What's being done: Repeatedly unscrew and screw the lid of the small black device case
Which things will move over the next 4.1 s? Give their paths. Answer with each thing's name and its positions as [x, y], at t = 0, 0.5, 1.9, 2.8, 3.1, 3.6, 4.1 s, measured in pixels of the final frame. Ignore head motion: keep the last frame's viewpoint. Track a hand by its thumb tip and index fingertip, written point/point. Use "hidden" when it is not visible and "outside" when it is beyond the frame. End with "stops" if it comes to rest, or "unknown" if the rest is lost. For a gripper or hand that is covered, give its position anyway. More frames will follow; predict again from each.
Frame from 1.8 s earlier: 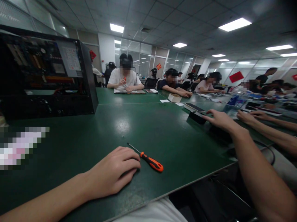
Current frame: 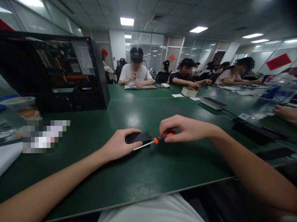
orange and black screwdriver: [160, 139] [162, 118] [145, 119] [143, 124] [141, 124] [141, 125] [150, 126]
small black device case: [139, 141] [140, 146] [138, 146] stops
flat black case lid: [139, 137] [140, 142] [138, 143] stops
left hand: [142, 144]/[142, 134] [144, 148]/[147, 138] [140, 151]/[142, 141] [140, 150]/[142, 141] [141, 149]/[142, 140] [141, 149]/[141, 140] [137, 151]/[141, 141]
right hand: [165, 143]/[161, 140] [162, 114]/[160, 109] [143, 120]/[142, 122] [139, 128]/[134, 130] [140, 129]/[134, 131] [136, 126]/[129, 129] [156, 127]/[148, 133]

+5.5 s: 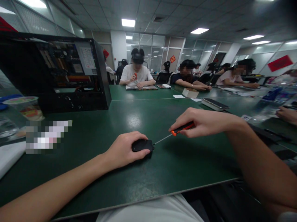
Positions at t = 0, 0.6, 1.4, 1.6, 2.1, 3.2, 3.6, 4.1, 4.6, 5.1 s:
orange and black screwdriver: [177, 130] [174, 132] [162, 132] [159, 134] [157, 134] hidden hidden hidden [152, 134] [154, 139]
small black device case: [142, 149] [143, 148] [140, 144] [140, 144] [140, 143] [140, 144] [139, 143] [139, 144] [137, 145] [137, 147]
flat black case lid: [142, 145] [142, 145] [140, 140] [139, 140] [140, 140] [140, 140] [139, 140] [139, 139] [127, 129] [129, 135]
left hand: [148, 151]/[148, 142] [148, 152]/[147, 142] [143, 146]/[144, 134] [143, 146]/[145, 135] [144, 148]/[147, 138] [144, 148]/[147, 135] [144, 148]/[146, 136] [142, 145]/[144, 137] [129, 123]/[128, 131] [128, 132]/[128, 132]
right hand: [185, 133]/[172, 135] [170, 140]/[167, 139] [155, 139]/[162, 139] [154, 140]/[156, 137] [154, 140]/[148, 138] [152, 136]/[145, 135] [152, 137]/[144, 137] [154, 135]/[145, 133] [152, 135]/[148, 132] [137, 155]/[133, 141]

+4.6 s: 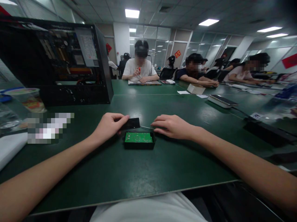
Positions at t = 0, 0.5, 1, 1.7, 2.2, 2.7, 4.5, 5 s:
orange and black screwdriver: [155, 129] [157, 134] [159, 141] stops
small black device case: [139, 141] [139, 142] [192, 109] [222, 112] stops
flat black case lid: [129, 124] [131, 130] [129, 131] [140, 135] [157, 119] [222, 103] [223, 108] [223, 108]
small black device case: [265, 133] [265, 133] [265, 133] [265, 133] [265, 133] [265, 133] [265, 133] [249, 121]
flat black case lid: [267, 128] [267, 128] [267, 128] [267, 128] [267, 128] [267, 128] [267, 128] [251, 117]
left hand: [131, 118]/[129, 126] [130, 127]/[130, 128] [127, 128]/[126, 129] [140, 130]/[137, 130] [139, 130]/[139, 120] [140, 136]/[145, 136] [141, 140]/[147, 144] [142, 142]/[147, 145]
right hand: [155, 131]/[150, 127] [139, 150]/[135, 136] [191, 109]/[195, 109] [164, 106]/[160, 106] [158, 113]/[153, 119] [222, 105]/[225, 105] unknown

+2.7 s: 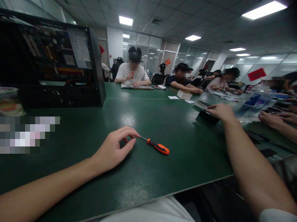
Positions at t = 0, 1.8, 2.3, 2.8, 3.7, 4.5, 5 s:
orange and black screwdriver: [154, 145] [154, 145] [154, 145] [154, 145] [158, 141] [157, 117] [155, 116]
small black device case: [242, 134] [242, 134] [228, 124] [223, 120] [134, 143] [136, 145] [136, 146]
flat black case lid: [243, 131] [243, 131] [229, 120] [224, 116] [134, 139] [136, 141] [136, 142]
left hand: [135, 140]/[140, 140] [136, 145]/[142, 149] [137, 146]/[142, 150] [137, 145]/[143, 147] [138, 145]/[140, 137] [139, 146]/[143, 136] [139, 147]/[143, 137]

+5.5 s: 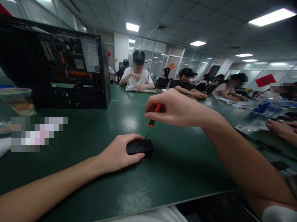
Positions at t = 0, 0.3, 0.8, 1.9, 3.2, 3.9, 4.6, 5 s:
orange and black screwdriver: [154, 118] [149, 123] [147, 127] [169, 127] [169, 125] [169, 122] [166, 121] [168, 128]
left hand: [143, 153]/[145, 140] [144, 153]/[144, 142] [143, 153]/[144, 143] [149, 154]/[149, 144] [150, 157]/[150, 145] [149, 156]/[150, 144] [149, 157]/[149, 143] [149, 158]/[150, 146]
right hand: [150, 116]/[147, 116] [151, 118]/[144, 119] [144, 125]/[137, 126] [174, 132]/[168, 137] [172, 126]/[169, 133] [172, 127]/[166, 129] [168, 128]/[160, 127] [169, 135]/[162, 133]

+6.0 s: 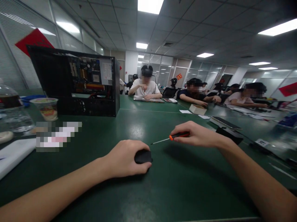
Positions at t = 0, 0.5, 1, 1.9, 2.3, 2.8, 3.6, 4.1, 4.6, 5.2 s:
orange and black screwdriver: [176, 136] [177, 140] [175, 140] [160, 147] [162, 145] [165, 146] [162, 161] stops
small black device case: [143, 158] [146, 157] [145, 157] [141, 154] [140, 155] [141, 155] [139, 157] [146, 156] [264, 155] [249, 154]
flat black case lid: [143, 156] [144, 154] [144, 155] [141, 152] [141, 153] [142, 152] [133, 137] [130, 145] [147, 159] [144, 153]
left hand: [149, 166]/[150, 154] [150, 164]/[151, 152] [150, 163]/[151, 152] [144, 159]/[145, 150] [141, 160]/[143, 150] [143, 160]/[144, 149] [135, 132]/[131, 143] [134, 140]/[131, 143] [148, 153]/[147, 151] [146, 154]/[147, 156]
right hand: [173, 141]/[170, 140] [175, 146]/[171, 145] [173, 147]/[168, 145] [157, 152]/[154, 151] [158, 150]/[157, 149] [160, 147]/[162, 145] [145, 166]/[143, 134] [143, 168]/[137, 144] [254, 150]/[268, 154] [145, 148]/[146, 153]

